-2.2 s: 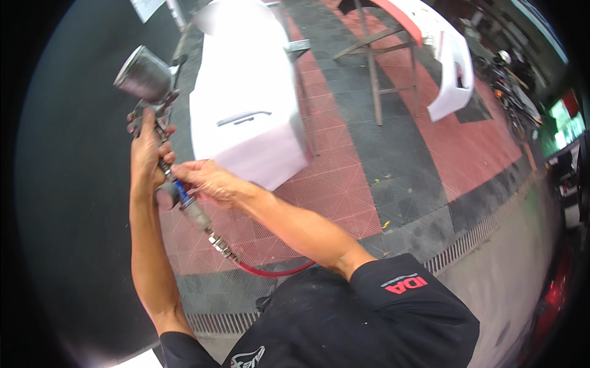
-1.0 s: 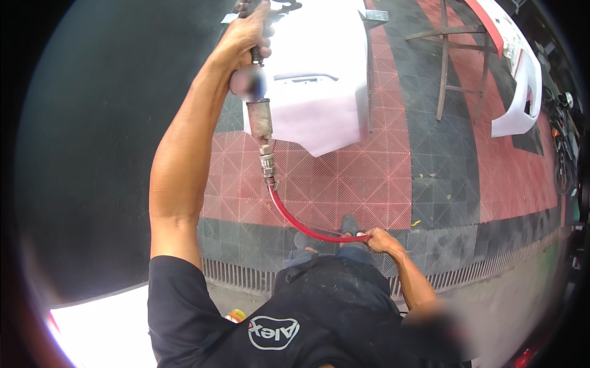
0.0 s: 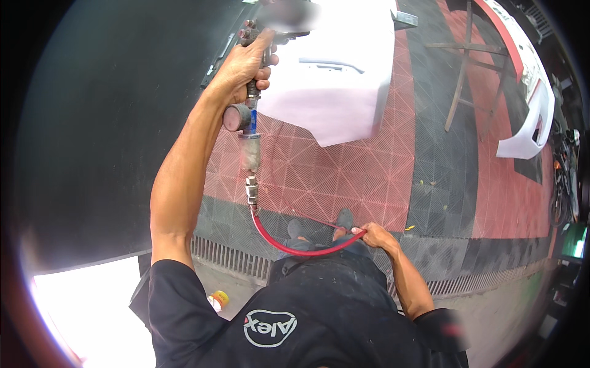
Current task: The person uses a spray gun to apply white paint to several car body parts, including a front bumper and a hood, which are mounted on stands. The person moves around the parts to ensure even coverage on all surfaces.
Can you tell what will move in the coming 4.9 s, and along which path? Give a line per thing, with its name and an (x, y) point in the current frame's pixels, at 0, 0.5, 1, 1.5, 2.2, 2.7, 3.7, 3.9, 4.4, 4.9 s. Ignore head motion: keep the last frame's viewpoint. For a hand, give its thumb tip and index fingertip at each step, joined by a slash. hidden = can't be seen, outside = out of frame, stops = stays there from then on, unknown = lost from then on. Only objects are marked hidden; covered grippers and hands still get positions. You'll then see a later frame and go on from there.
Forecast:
metal spray gun with paint cup: (262, 35) (222, 62) (261, 75) (281, 79) (231, 121) (298, 152) (286, 175) (323, 181) (339, 178) (308, 179)
red air hose: (301, 253) (305, 245) (309, 267) (318, 275) (338, 260) (353, 267) (370, 267) (370, 271) (370, 275) (374, 274)
left hand: (275, 28)/(274, 51) (226, 55)/(231, 73) (267, 72)/(269, 91) (287, 78)/(290, 98) (231, 115)/(243, 125) (305, 154)/(305, 155) (293, 175)/(295, 176) (327, 180)/(324, 172) (341, 178)/(340, 172) (315, 179)/(315, 178)
right hand: (353, 229)/(363, 238) (358, 233)/(370, 242) (366, 233)/(373, 242) (365, 239)/(373, 248) (391, 259)/(399, 266) (392, 269)/(398, 266) (404, 270)/(410, 268) (401, 273)/(406, 270) stops

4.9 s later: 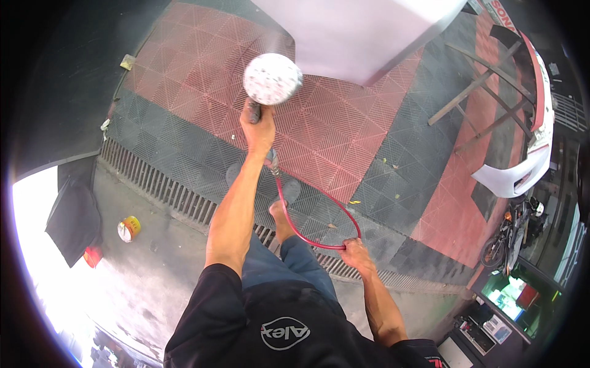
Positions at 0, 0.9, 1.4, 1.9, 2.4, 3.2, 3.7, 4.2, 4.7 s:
metal spray gun with paint cup: (260, 99) (259, 99) (313, 122) (287, 116) (286, 119) outside hidden hidden outside
red air hose: (304, 239) (300, 246) (298, 255) (304, 259) (293, 258) (261, 192) (212, 154) (153, 88) (162, 24)
left hand: (269, 102)/(269, 101) (268, 106)/(269, 105) (314, 126)/(315, 121) (293, 121)/(292, 117) (290, 124)/(290, 121) outside unknown
right hand: (338, 250)/(344, 249) (330, 260)/(336, 259) (325, 266)/(331, 264) (332, 270)/(338, 268) (328, 269)/(332, 268) (313, 206)/(318, 206) (307, 204)/(309, 204) (201, 140)/(202, 166) (172, 80)/(164, 112)

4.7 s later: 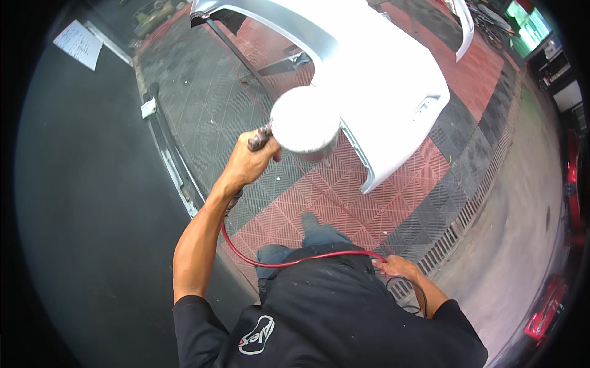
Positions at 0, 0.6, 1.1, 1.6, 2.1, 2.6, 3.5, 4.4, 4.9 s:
metal spray gun with paint cup: (277, 131) (295, 84) (291, 76) (249, 45) (204, 31) (175, 30) (261, 44) (259, 4) outside
red air hose: (295, 262) (255, 222) (269, 212) (267, 203) (249, 188) (232, 164) (236, 177) (224, 180) (214, 170)
left hand: (285, 139)/(276, 155) (292, 93)/(286, 101) (285, 82)/(280, 81) (244, 50)/(244, 59) (205, 33)/(206, 45) (176, 28)/(180, 36) (259, 47)/(262, 51) (258, 6)/(252, 24) outside/(202, 3)
right hand: (373, 261)/(386, 274) (321, 268)/(323, 285) (302, 257)/(304, 275) (311, 246)/(324, 268) (288, 234)/(297, 257) (259, 211)/(263, 234) (253, 243)/(249, 257) (260, 242)/(259, 258) (265, 230)/(267, 244)

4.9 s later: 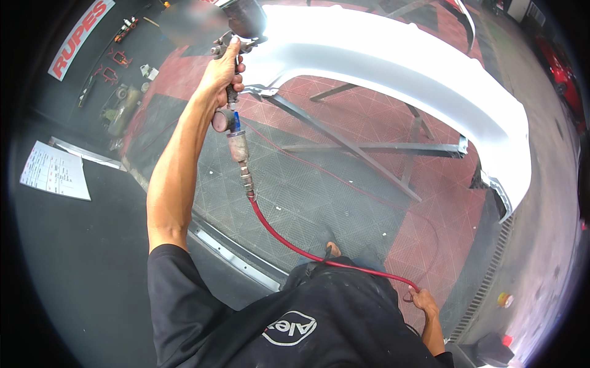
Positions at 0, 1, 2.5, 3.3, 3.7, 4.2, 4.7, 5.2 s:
metal spray gun with paint cup: (234, 44) outside outside outside outside (442, 19) (223, 12) (176, 45)
red air hose: (319, 259) (324, 274) (312, 277) (294, 236) (290, 255) (346, 270) (285, 229) (235, 214)
left hand: (238, 38)/(240, 59) outside/(413, 14) outside/(302, 2) outside outside (458, 11)/(446, 45) (224, 3)/(232, 22) (177, 38)/(181, 51)
right hand: (411, 288)/(414, 297) (429, 290)/(428, 300) (424, 285)/(425, 286) (404, 279)/(405, 291) (402, 288)/(400, 294) (406, 300)/(402, 312) (375, 263)/(375, 277) (318, 242)/(323, 263)

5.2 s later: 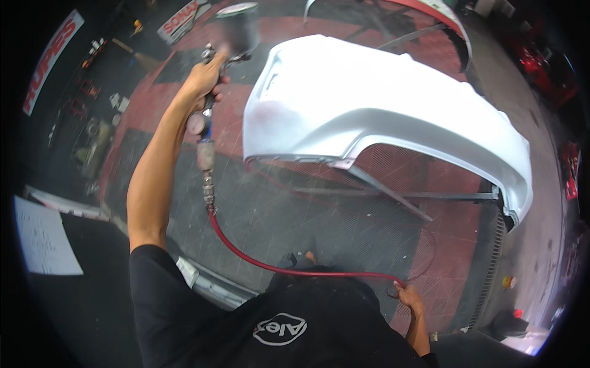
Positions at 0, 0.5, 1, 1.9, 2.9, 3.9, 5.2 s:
metal spray gun with paint cup: (219, 57) (246, 80) (246, 64) (212, 138) (279, 164) (395, 155) (469, 171)
red air hose: (291, 272) (316, 297) (317, 290) (315, 279) (336, 272) (345, 274) (333, 275)
left hand: (227, 46)/(224, 69) (251, 70)/(256, 100) (253, 56)/(254, 82) (219, 142)/(225, 154) (285, 175)/(281, 174) (396, 167)/(384, 157) (461, 178)/(455, 167)
right hand: (395, 282)/(399, 298) (411, 276)/(413, 292) (407, 292)/(408, 308) (394, 301)/(396, 314) (393, 298)/(395, 310) (373, 321)/(371, 333) (338, 328)/(332, 338)

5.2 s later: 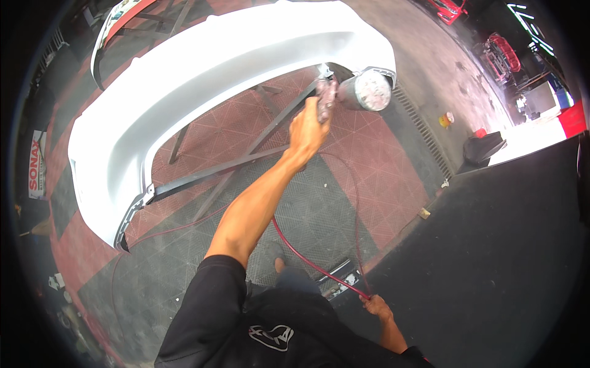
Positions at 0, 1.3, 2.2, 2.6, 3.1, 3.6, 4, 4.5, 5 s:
metal spray gun with paint cup: (334, 94) (160, 295) (40, 226) (35, 172) (37, 159) (45, 167) (53, 191) (78, 194) (87, 204)
red air hose: (313, 265) (297, 283) (143, 299) (129, 273) (105, 250) (107, 251) (112, 265) (128, 264) (121, 268)
left hand: (330, 108)/(318, 103) (163, 298)/(163, 292) (38, 227)/(48, 231) (33, 174)/(42, 179) (36, 166)/(46, 165) (42, 173)/(53, 172) (51, 197)/(62, 196) (76, 202)/(80, 199) (84, 209)/(90, 205)
right hand: (361, 296)/(366, 305) (356, 278)/(366, 280) (193, 312)/(210, 318) (178, 301)/(190, 305) (143, 297)/(150, 303) (138, 307)/(143, 314) (145, 322)/(150, 324) (143, 316)/(149, 323) (133, 317)/(139, 323)

